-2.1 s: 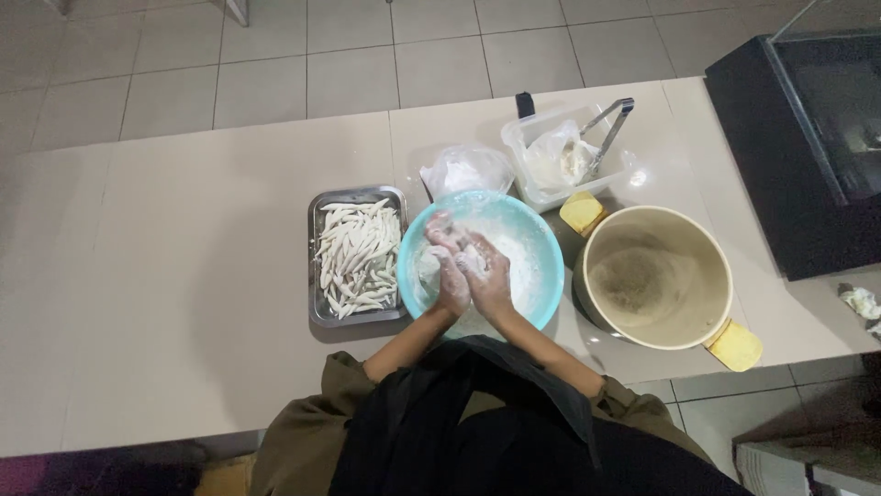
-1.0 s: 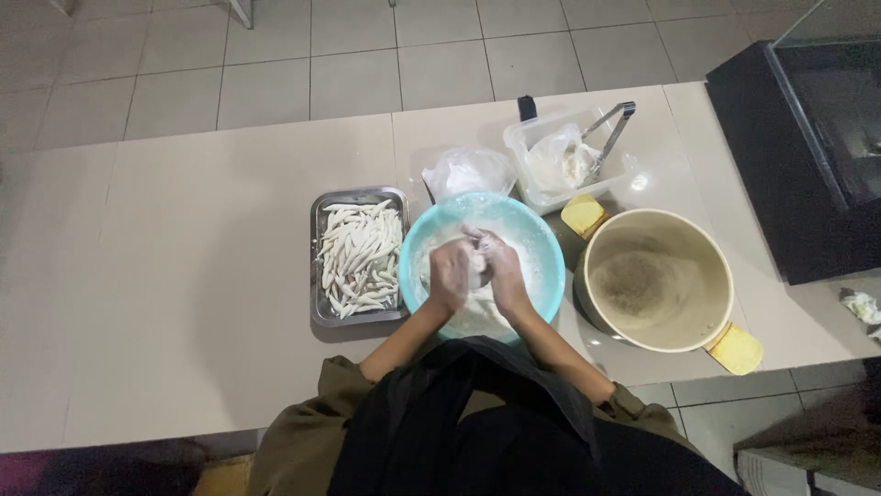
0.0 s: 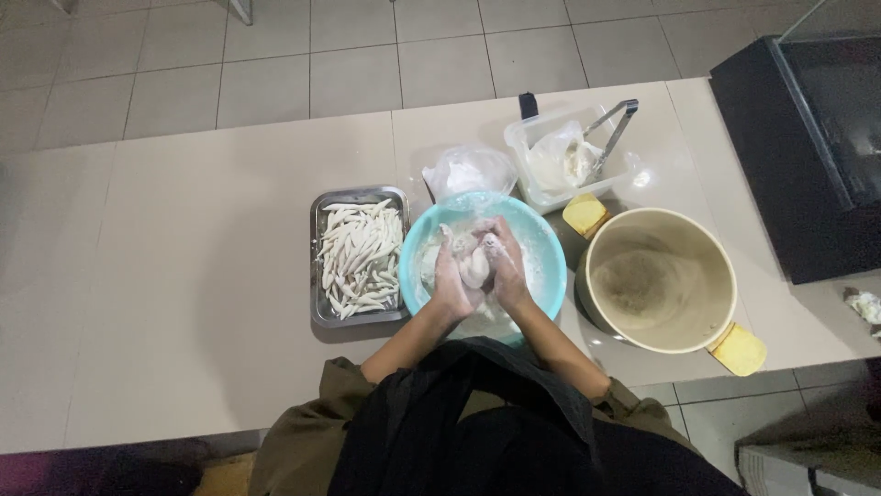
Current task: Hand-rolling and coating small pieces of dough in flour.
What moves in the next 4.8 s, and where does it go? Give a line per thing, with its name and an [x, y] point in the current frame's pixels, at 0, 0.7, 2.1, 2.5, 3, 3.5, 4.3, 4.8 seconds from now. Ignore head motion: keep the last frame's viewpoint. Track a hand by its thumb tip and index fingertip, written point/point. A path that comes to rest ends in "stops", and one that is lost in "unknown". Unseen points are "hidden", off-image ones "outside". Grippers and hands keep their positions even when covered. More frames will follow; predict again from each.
large white dough lump: [474, 267] [478, 257] [474, 259] [477, 261] [493, 241] [469, 260] [467, 253] [483, 247]
left hand: [446, 232]/[492, 228] [474, 241]/[478, 252] [468, 240]/[475, 244] [472, 255]/[479, 241] [476, 251]/[478, 211] [429, 230]/[467, 201] [455, 245]/[455, 226] [431, 257]/[456, 203]
right hand: [486, 248]/[477, 230] [481, 245]/[480, 215] [485, 241]/[497, 213] [493, 234]/[463, 229] [482, 248]/[488, 232] [482, 252]/[481, 224] [457, 277]/[469, 233] [470, 241]/[480, 239]

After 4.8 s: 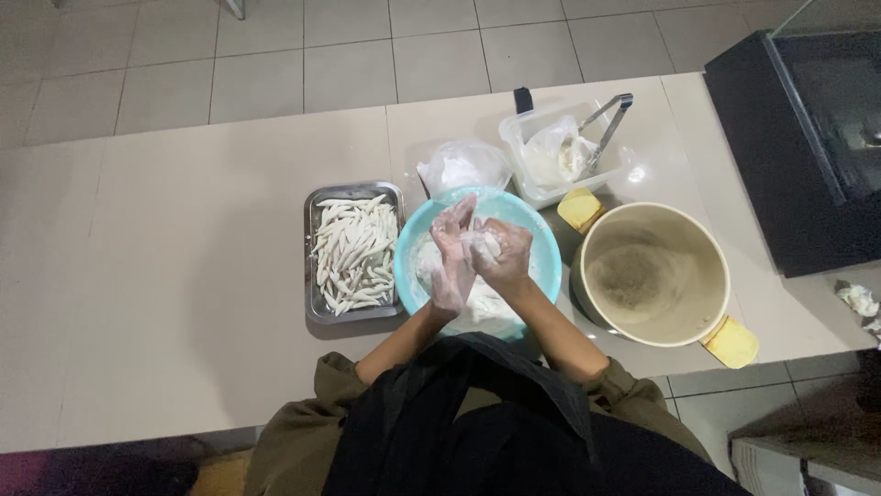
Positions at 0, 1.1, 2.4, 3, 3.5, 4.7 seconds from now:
large white dough lump: [483, 247] [481, 260] [466, 265] [468, 259] [482, 243] [477, 248]
left hand: [431, 257]/[456, 203] [482, 249]/[487, 254] [422, 221]/[446, 238] [409, 224]/[446, 201] [476, 224]/[494, 204] [495, 259]/[477, 215]
right hand: [470, 241]/[481, 239] [506, 234]/[498, 218] [476, 245]/[477, 229] [451, 272]/[462, 237] [506, 225]/[485, 213] [485, 255]/[480, 230]

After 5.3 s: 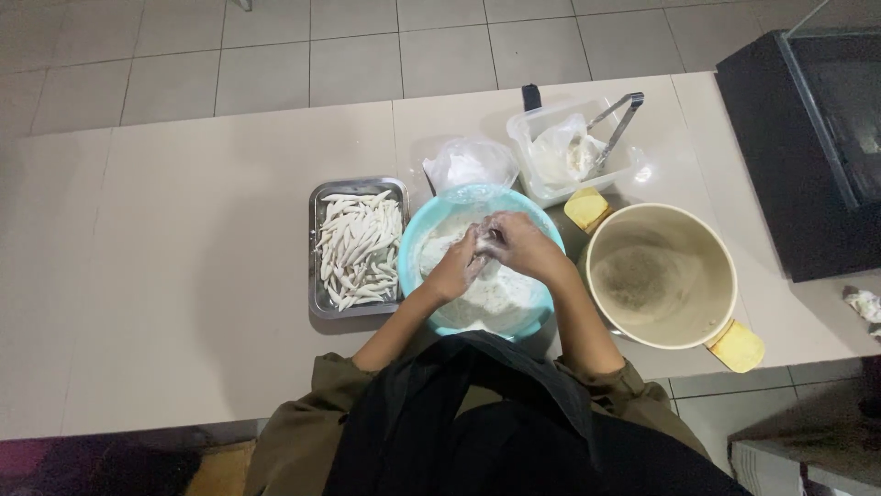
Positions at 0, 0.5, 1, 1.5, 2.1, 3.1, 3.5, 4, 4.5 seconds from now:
large white dough lump: [479, 248] [470, 255] [456, 256] [436, 258] stops
small rolled dough piece: hidden [488, 233] [468, 213] hidden hidden [458, 242] [446, 233] [454, 240] [457, 216]
left hand: [487, 259]/[478, 222] [471, 249]/[476, 234] [446, 192]/[479, 186] [460, 202]/[489, 181] [425, 200]/[455, 174] [431, 221]/[462, 221] [430, 215]/[448, 226] [434, 215]/[454, 222] [427, 197]/[469, 185]
right hand: [484, 248]/[484, 232] [481, 243]/[484, 236] [477, 230]/[466, 206] [496, 192]/[508, 161] [474, 231]/[501, 188] [479, 165]/[478, 147] [457, 180]/[465, 169] [460, 159]/[457, 155] [468, 196]/[469, 184]

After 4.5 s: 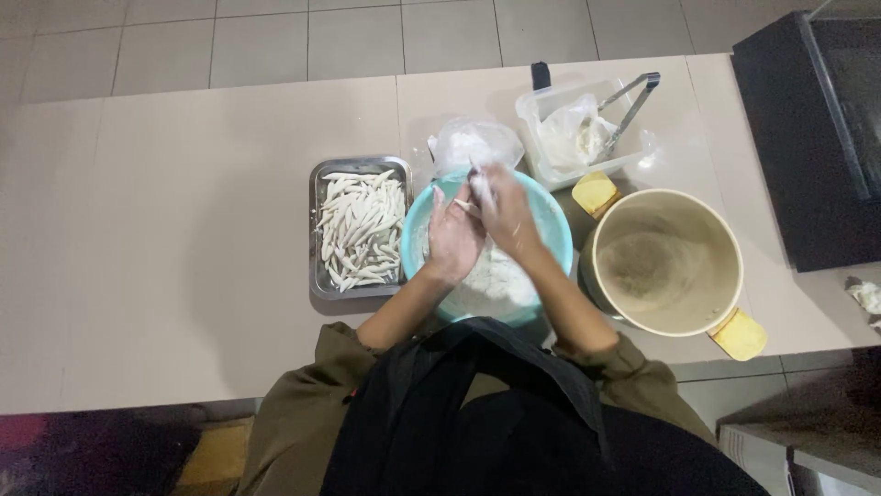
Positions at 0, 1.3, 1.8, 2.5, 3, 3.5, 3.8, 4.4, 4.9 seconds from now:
large white dough lump: [447, 250] [447, 250] [469, 240] [476, 245] [471, 245] [455, 248] [444, 249] stops
small rolled dough piece: hidden hidden hidden hidden [486, 242] [472, 225] hidden hidden hidden
left hand: [435, 185]/[479, 175] [423, 213]/[415, 192] [459, 240]/[465, 207] [480, 261]/[472, 228] [474, 253]/[472, 243] [460, 187]/[488, 182] [470, 194]/[506, 183] [443, 202]/[469, 189] [439, 202]/[478, 186]
right hand: [477, 186]/[478, 173] [475, 252]/[474, 224] [485, 224]/[483, 233] [484, 254]/[484, 237] [482, 248]/[485, 240] [480, 242]/[469, 221] [498, 201]/[499, 173] [479, 225]/[476, 197] [470, 208]/[490, 171]

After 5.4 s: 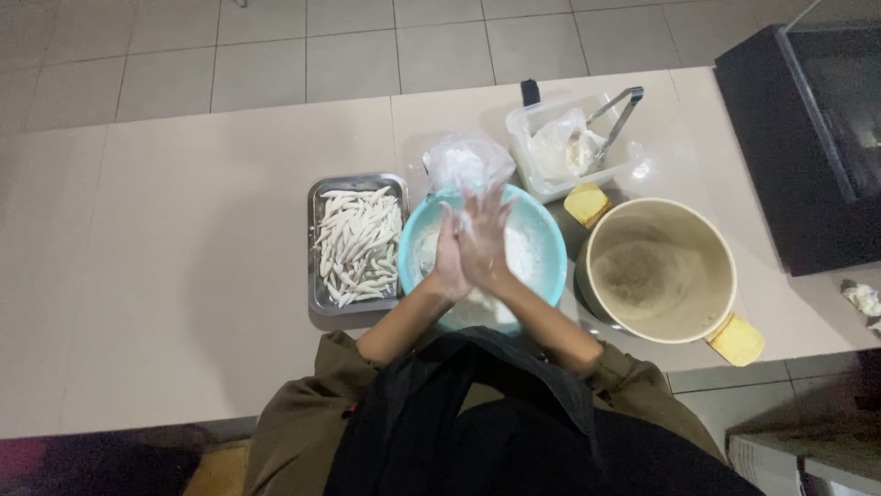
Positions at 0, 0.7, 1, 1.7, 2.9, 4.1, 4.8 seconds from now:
large white dough lump: [428, 251] [428, 251] [428, 251] [463, 254] hidden [436, 249] [436, 249]
small rolled dough piece: hidden hidden hidden hidden [467, 228] hidden [469, 257]
left hand: [441, 206]/[490, 199] [376, 209]/[361, 185] [396, 218]/[397, 192] [465, 269]/[461, 231] [453, 202]/[474, 196] [431, 210]/[451, 196] [443, 216]/[489, 219]
right hand: [459, 215]/[468, 176] [459, 254]/[451, 240] [460, 254]/[456, 237] [467, 258]/[460, 246] [470, 251]/[466, 215] [465, 225]/[479, 188] [480, 206]/[492, 171]

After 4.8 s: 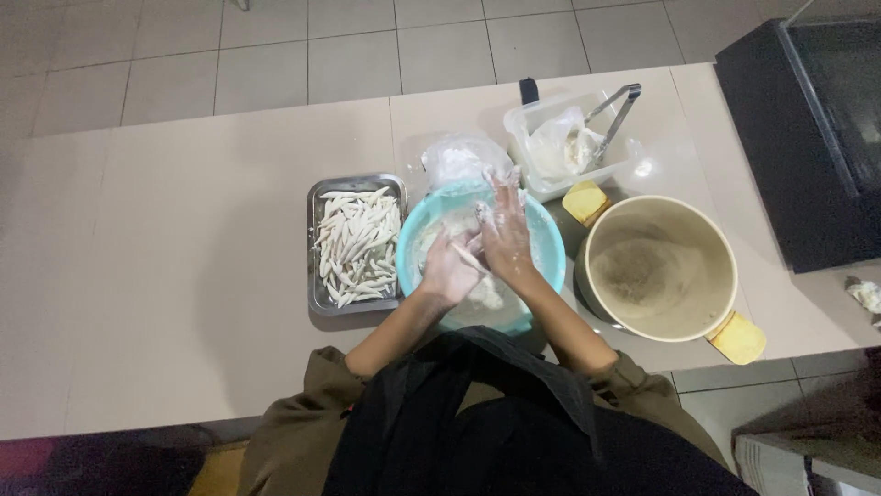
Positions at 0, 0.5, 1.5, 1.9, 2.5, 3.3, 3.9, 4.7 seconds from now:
large white dough lump: [429, 245] [429, 245] [461, 251] [448, 250] [431, 253] stops
small rolled dough piece: hidden hidden hidden [480, 239] [471, 229] [457, 220] hidden hidden
left hand: [441, 217]/[487, 220] [383, 201]/[368, 187] [466, 266]/[462, 227] [447, 252]/[451, 235] [451, 212]/[476, 206] [422, 206]/[462, 188] [440, 209]/[487, 200] [375, 212]/[352, 194]
right hand: [478, 207]/[489, 172] [468, 259]/[454, 236] [464, 255]/[464, 245] [473, 247]/[477, 237] [466, 235]/[467, 216] [450, 240]/[462, 195] [465, 203]/[479, 162] [469, 255]/[469, 247]

